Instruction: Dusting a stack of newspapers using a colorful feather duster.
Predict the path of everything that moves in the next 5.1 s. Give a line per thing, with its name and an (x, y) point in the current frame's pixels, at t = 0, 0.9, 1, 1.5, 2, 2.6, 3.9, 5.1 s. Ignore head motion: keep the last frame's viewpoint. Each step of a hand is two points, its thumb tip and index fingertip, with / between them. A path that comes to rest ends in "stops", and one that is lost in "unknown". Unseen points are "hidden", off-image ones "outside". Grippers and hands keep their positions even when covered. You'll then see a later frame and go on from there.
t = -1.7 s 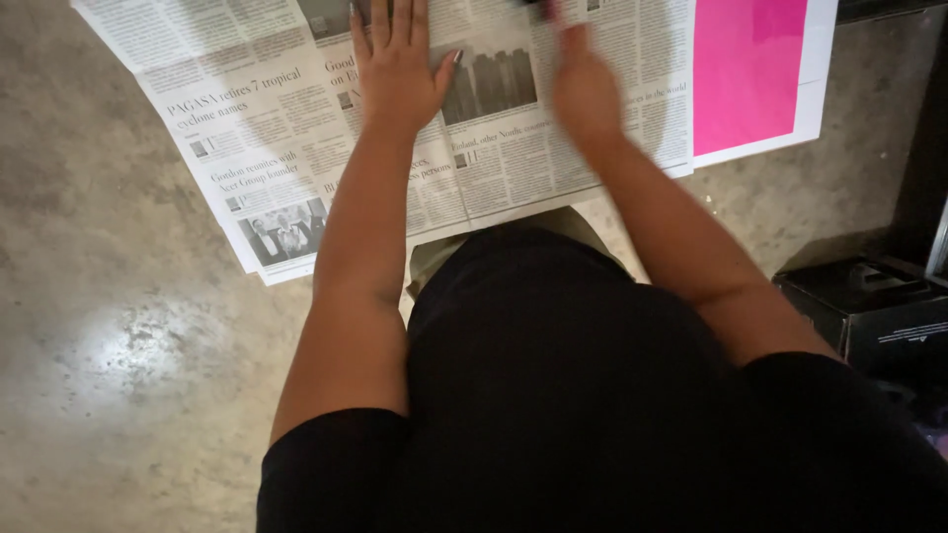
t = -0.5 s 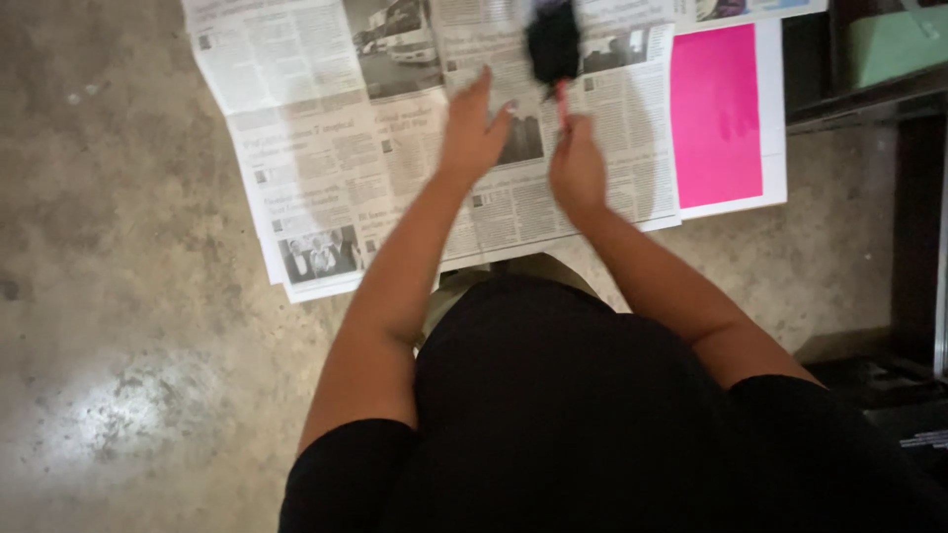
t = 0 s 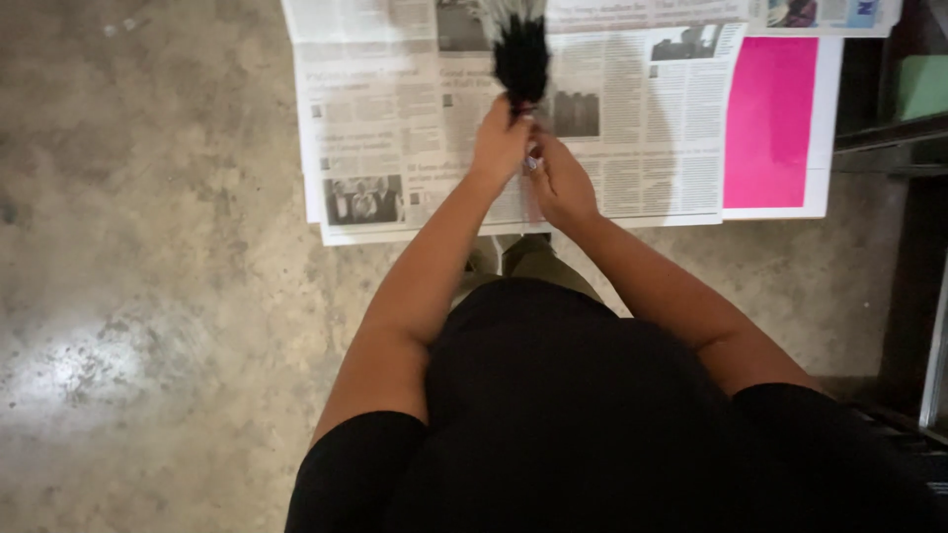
colorful feather duster: (518, 37) (297, 176) (384, 158) (282, 147) (445, 29) outside (677, 88) (904, 57)
left hand: (523, 122)/(520, 95) (344, 264)/(331, 254) (398, 255)/(383, 236) (326, 239)/(300, 226) (451, 70)/(427, 34) (457, 38)/(446, 27) (641, 182)/(642, 172) (639, 206)/(647, 187)
right hand: (532, 161)/(531, 130) (527, 151)/(535, 114) (528, 150)/(539, 113) (532, 147)/(541, 112) (527, 162)/(537, 121) (522, 160)/(536, 120) (652, 221)/(645, 206) (745, 84)/(761, 79)

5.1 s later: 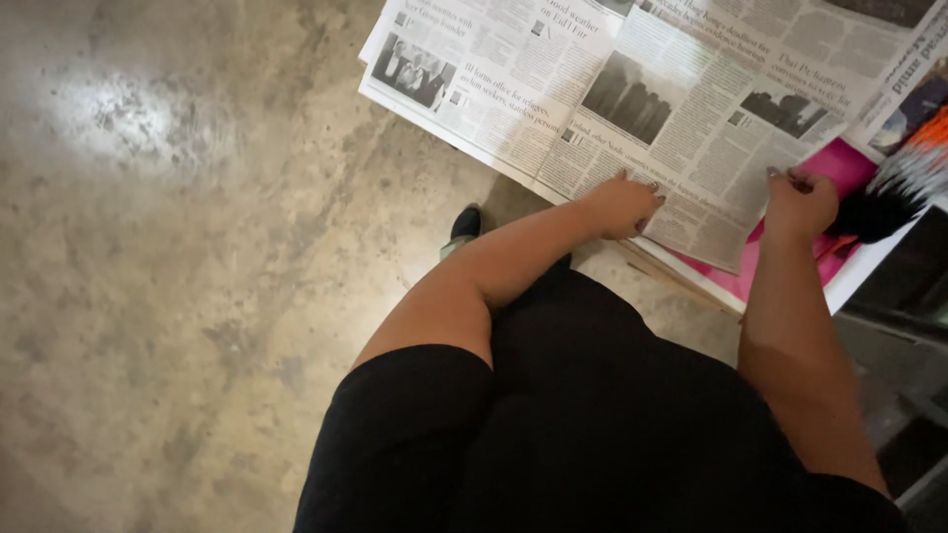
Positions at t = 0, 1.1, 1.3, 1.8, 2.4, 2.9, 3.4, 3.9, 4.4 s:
open newspaper: (622, 67) (598, 69) (606, 61) (603, 69) (598, 60) (599, 70) (596, 74) (607, 65) (604, 58)
left hand: (632, 221)/(648, 209) (560, 114)/(551, 59) (562, 113)/(553, 61) (559, 119)/(552, 69) (555, 117)/(551, 71) (557, 118)/(556, 73) (559, 117)/(551, 73) (613, 12)/(601, 11) outside
right hand: (778, 171)/(793, 175) (768, 154)/(798, 146) (796, 143)/(833, 139) (798, 156)/(815, 164) (819, 149)/(824, 159) (830, 147)/(842, 147) (830, 116)/(831, 119) (688, 25)/(705, 15) (627, 57)/(655, 10)

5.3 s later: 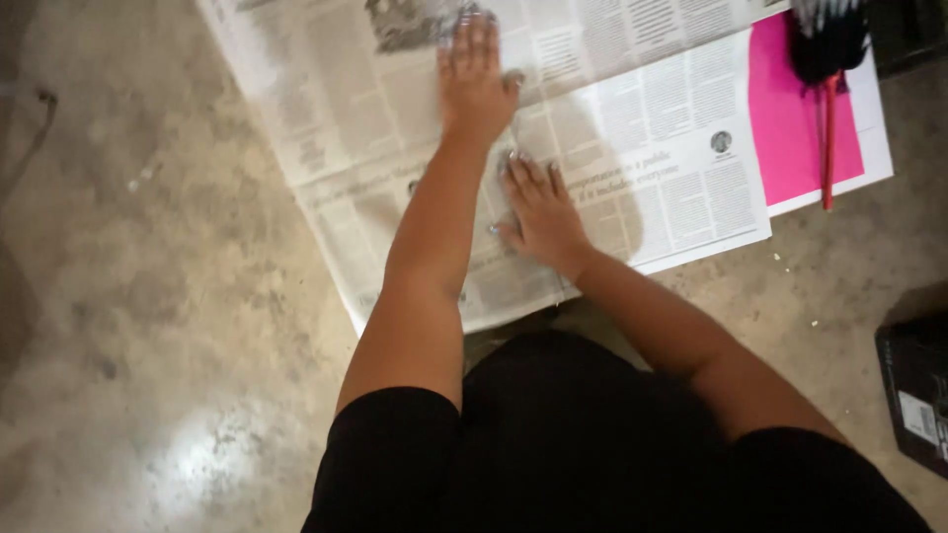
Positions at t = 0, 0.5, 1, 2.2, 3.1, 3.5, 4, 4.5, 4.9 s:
colorful feather duster: (827, 30) (827, 30) (827, 30) (819, 104) (614, 192) (786, 108) (539, 32) (582, 27) (678, 18)
left hand: (516, 75)/(488, 22) (497, 29)/outside (491, 17)/outside (611, 247)/(566, 206) (616, 248)/(570, 205) (605, 240)/(563, 196) (591, 238)/(559, 173) stops
right hand: (498, 224)/(504, 169) (515, 233)/(518, 174) (532, 254)/(539, 197) (792, 211)/(811, 189) (694, 282)/(682, 263) (794, 227)/(803, 217) (584, 148)/(583, 138) (623, 137)/(632, 111) (705, 112)/(714, 94)

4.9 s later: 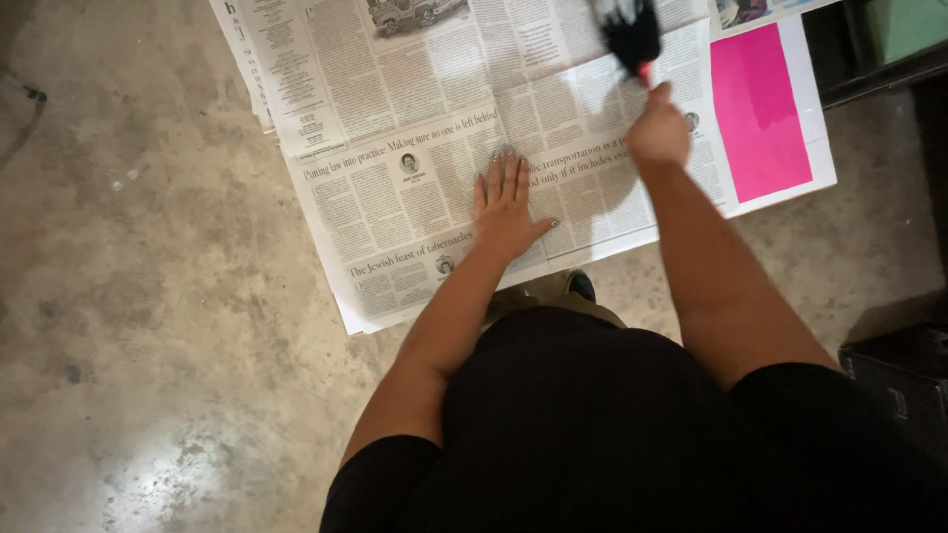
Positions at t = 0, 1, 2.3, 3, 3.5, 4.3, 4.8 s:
colorful feather duster: (628, 27) (709, 97) (420, 276) (389, 71) (432, 82) (679, 86) (881, 53)
left hand: (554, 220)/(519, 159) (641, 195)/(605, 170) (449, 347)/(426, 331) (420, 170)/(390, 150) (445, 186)/(425, 167) (658, 187)/(655, 183) (678, 267)/(683, 227)
right hand: (654, 108)/(662, 94) (691, 207)/(689, 192) (663, 205)/(658, 171) (644, 196)/(651, 155) (645, 204)/(649, 164) (653, 215)/(645, 202) (831, 151)/(836, 125)

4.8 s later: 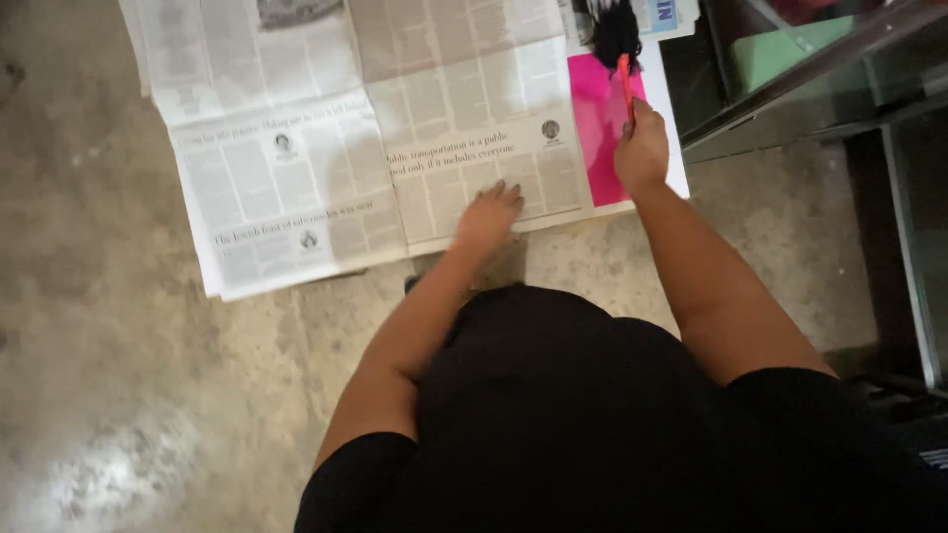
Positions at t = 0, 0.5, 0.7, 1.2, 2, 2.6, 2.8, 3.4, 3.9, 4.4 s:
colorful feather duster: (615, 30) (639, 41) stops
open newspaper: (367, 96) (383, 114) (384, 116) (399, 116) (428, 107) (452, 106) (452, 107) (438, 93) stops
left hand: (516, 237)/(519, 200) (514, 214)/(511, 210) (514, 218)/(511, 210) (525, 197)/(519, 188) (479, 75)/(478, 73) (277, 179)/(282, 182) (271, 188)/(274, 191) (310, 164)/(301, 135) (430, 90)/(415, 53) (412, 69)/(389, 25)
right hand: (627, 129)/(631, 106) (588, 135)/(590, 147) (576, 120)/(589, 129) (565, 130)/(578, 128) (617, 97)/(614, 101) (644, 114)/(647, 114) (649, 110)/(653, 111) (589, 106)/(606, 81) (421, 223)/(429, 178) (409, 225)/(418, 175)

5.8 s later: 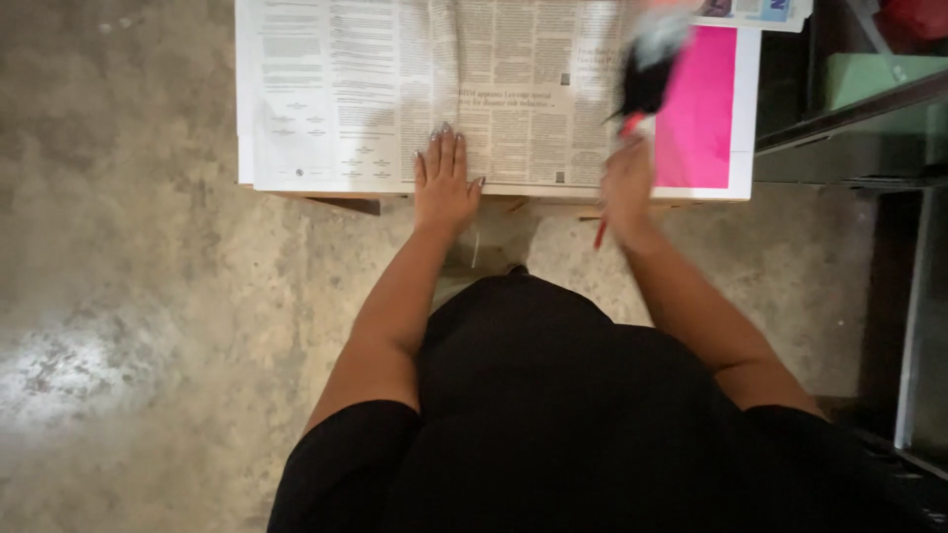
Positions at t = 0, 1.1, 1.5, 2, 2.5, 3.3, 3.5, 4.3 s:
colorful feather duster: (656, 52) (515, 126) (639, 58) outside outside outside (527, 7) (290, 97)
left hand: (478, 184)/(458, 139) (482, 187)/(457, 139) (472, 177)/(445, 111) (457, 96)/(450, 15) (459, 98)/(447, 17) (463, 98)/(455, 22) (510, 101)/(488, 79) (323, 172)/(306, 176)
right hand: (627, 150)/(623, 142) (556, 226)/(554, 220) (620, 171)/(628, 162) (490, 55)/(494, 55) (602, 54)/(606, 54) (607, 86)/(609, 70) (522, 131)/(519, 121) (532, 120)/(528, 87)

